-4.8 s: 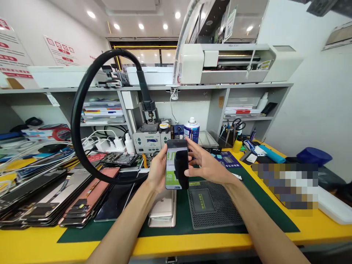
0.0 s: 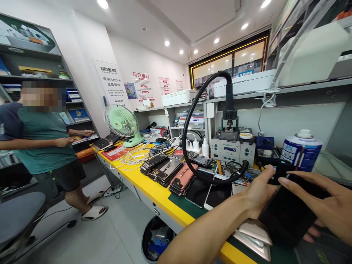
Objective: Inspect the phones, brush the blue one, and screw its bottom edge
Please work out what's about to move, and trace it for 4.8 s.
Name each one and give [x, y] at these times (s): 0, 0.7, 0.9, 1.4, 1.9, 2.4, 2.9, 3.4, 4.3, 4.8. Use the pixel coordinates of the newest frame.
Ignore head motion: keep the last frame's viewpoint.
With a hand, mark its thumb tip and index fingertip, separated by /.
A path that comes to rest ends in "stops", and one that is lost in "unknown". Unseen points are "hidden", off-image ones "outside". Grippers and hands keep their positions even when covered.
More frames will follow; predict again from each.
blue smartphone with black screen: [291, 211] [273, 184] [280, 189] [283, 195] [268, 179] [261, 175] [264, 177] [277, 182] [282, 186] [257, 167]
white toothbrush with dark grip: hidden outside outside outside outside outside outside outside outside [315, 188]
left hand: [264, 169]/[310, 200] [260, 159]/[286, 169] [264, 162]/[288, 169] [266, 164]/[289, 171] [250, 156]/[280, 165] [242, 152]/[277, 167] [248, 155]/[279, 165] [275, 169]/[278, 176] [284, 173]/[279, 166] [244, 151]/[268, 156]
right hand: [280, 182]/[287, 177] [280, 197]/[273, 168] [273, 187]/[278, 168] [279, 174]/[281, 174] [290, 175]/[287, 164] [265, 199]/[285, 215] [277, 203]/[288, 221] [281, 204]/[305, 223] outside [322, 200]/[320, 213]

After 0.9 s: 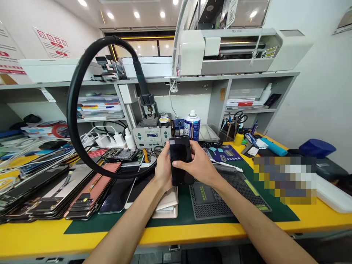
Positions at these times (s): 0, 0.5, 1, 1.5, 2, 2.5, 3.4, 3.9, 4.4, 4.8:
blue smartphone with black screen: [181, 161] [183, 164] [175, 156] [171, 155] [172, 155] [180, 156] [182, 158] [168, 148] stops
white toothbrush with dark grip: [227, 166] [227, 166] [227, 166] [227, 166] [227, 166] [227, 166] [219, 163] [192, 154] [186, 171] [187, 169]
left hand: [171, 142]/[186, 143] [173, 144]/[187, 144] [163, 140]/[181, 142] [155, 138]/[179, 145] [161, 139]/[181, 142] [179, 146]/[181, 150] [182, 148]/[181, 143] [157, 136]/[174, 136] [157, 137]/[175, 138] [159, 137]/[177, 139]
right hand: [176, 162]/[180, 145] [179, 150]/[183, 148] [184, 148]/[186, 139] [174, 173]/[186, 178] [180, 173]/[187, 182] [182, 172]/[193, 179] [220, 163]/[220, 165] [197, 160]/[198, 168] [191, 171]/[198, 181] [191, 170]/[198, 179]

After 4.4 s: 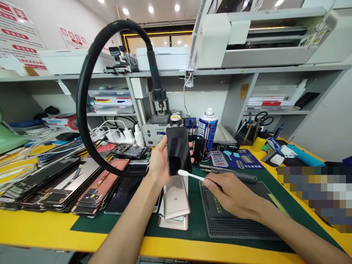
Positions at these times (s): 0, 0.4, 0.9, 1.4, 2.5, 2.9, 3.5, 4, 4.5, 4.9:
blue smartphone with black screen: [179, 150] [181, 152] [182, 153] [183, 154] [175, 153] [169, 150] [169, 150] [179, 152] [189, 159] [190, 162]
white toothbrush with dark grip: [202, 179] [203, 176] [203, 175] [199, 177] [197, 173] [196, 172] [200, 170] [214, 171] [222, 163] [227, 154]
left hand: [169, 136]/[189, 138] [171, 136]/[191, 140] [172, 137]/[191, 141] [173, 139]/[192, 143] [158, 142]/[179, 141] [154, 143]/[175, 141] [155, 143]/[173, 137] [171, 138]/[189, 142] [183, 142]/[198, 147] [187, 144]/[201, 152]

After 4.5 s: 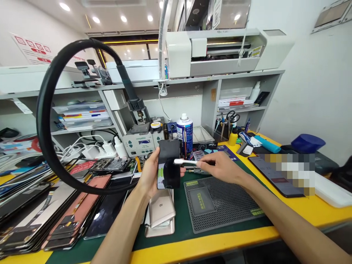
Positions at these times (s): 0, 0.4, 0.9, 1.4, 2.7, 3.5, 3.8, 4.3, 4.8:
blue smartphone with black screen: [169, 164] [170, 167] [177, 165] [180, 166] [177, 165] [173, 163] [173, 164] [173, 164] [175, 167]
white toothbrush with dark grip: [197, 163] [200, 153] [199, 151] [191, 155] [190, 168] [189, 181] [189, 174] [189, 166] [194, 153]
left hand: [162, 148]/[178, 151] [166, 150]/[181, 155] [168, 150]/[187, 155] [168, 151]/[185, 149] [158, 148]/[184, 154] [153, 146]/[179, 148] [152, 146]/[179, 148] [155, 146]/[181, 153] [160, 147]/[182, 153]
right hand: [198, 161]/[200, 170] [201, 154]/[200, 160] [201, 154]/[196, 153] [196, 159]/[188, 151] [197, 169]/[187, 165] [195, 178]/[187, 177] [195, 176]/[187, 174] [195, 166]/[189, 165] [198, 157]/[194, 156]

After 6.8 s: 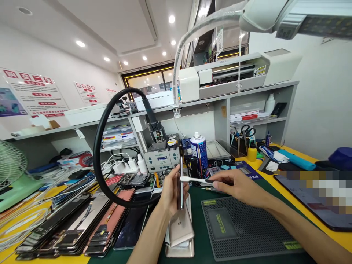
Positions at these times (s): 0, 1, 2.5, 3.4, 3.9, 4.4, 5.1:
blue smartphone with black screen: [181, 182] [182, 186] [178, 183] [182, 197] [207, 183] [194, 193] [198, 196]
white toothbrush with dark grip: [206, 182] [212, 169] [223, 174] [241, 181] hidden hidden hidden
slim silver-gray screwdriver: [210, 188] [210, 188] [210, 188] [210, 188] [210, 188] [210, 188] [235, 194]
left hand: [181, 164]/[183, 177] [182, 166]/[195, 175] [175, 165]/[192, 169] [186, 170]/[202, 186] [194, 175]/[206, 187] [200, 182]/[192, 189] [206, 185]/[201, 196]
right hand: [213, 186]/[208, 187] [216, 171]/[211, 171] [228, 176]/[223, 179] [218, 182]/[210, 164] [226, 199]/[230, 185] [221, 178]/[222, 183] [221, 188]/[219, 188]

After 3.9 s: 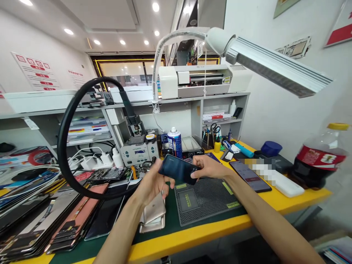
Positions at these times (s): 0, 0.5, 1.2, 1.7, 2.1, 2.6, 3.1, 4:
blue smartphone with black screen: [178, 169] [167, 179] [171, 180] [177, 179] [175, 179] [174, 179] [173, 177] [176, 181]
slim silver-gray screwdriver: [184, 171] [184, 171] [198, 175] [194, 169] [198, 185] [197, 187] [194, 155] [182, 145]
left hand: [167, 162]/[177, 172] [172, 169]/[166, 175] [177, 171]/[173, 180] [182, 171]/[183, 168] [181, 171]/[180, 167] [180, 173]/[180, 168] [180, 170]/[182, 168] [185, 180]/[190, 173]
right hand: [191, 179]/[196, 170] [191, 166]/[192, 170] [191, 175]/[190, 175] [192, 160]/[190, 163] [185, 183]/[198, 181] [190, 200]/[198, 198] [192, 167]/[194, 167] [191, 166]/[187, 169]

